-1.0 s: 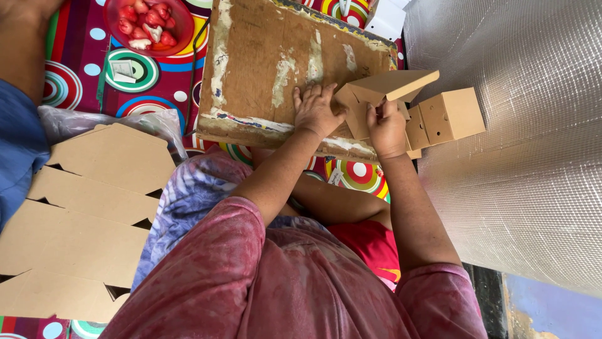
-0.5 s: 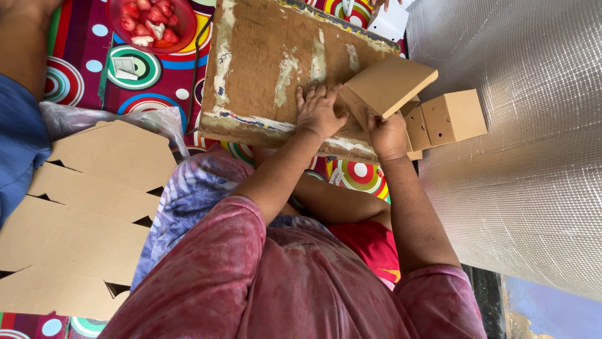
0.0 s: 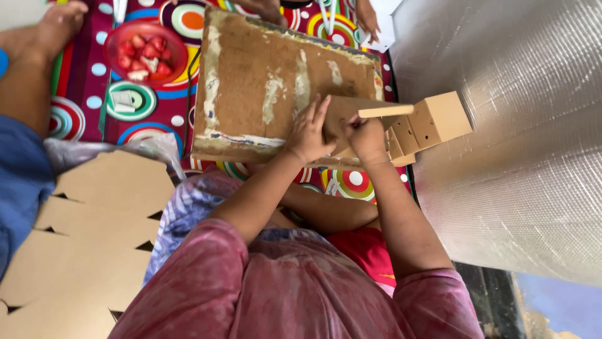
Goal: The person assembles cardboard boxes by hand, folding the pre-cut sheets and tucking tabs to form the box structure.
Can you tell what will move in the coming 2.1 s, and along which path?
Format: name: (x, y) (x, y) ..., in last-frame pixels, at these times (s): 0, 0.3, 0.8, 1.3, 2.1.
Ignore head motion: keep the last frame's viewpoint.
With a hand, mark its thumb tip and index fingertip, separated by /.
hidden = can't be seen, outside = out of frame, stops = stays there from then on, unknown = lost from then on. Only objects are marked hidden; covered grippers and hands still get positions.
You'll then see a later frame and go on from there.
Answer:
brown cardboard box: (362, 121) (361, 117) (367, 121) (347, 117) (343, 109)
left hand: (337, 142)/(328, 95) (341, 157)/(334, 98) (341, 156)/(351, 110) (339, 133)/(329, 88) (318, 151)/(316, 140)
right hand: (343, 125)/(347, 128) (340, 123)/(343, 125) (395, 142)/(391, 139) (370, 153)/(352, 150) (342, 149)/(335, 138)

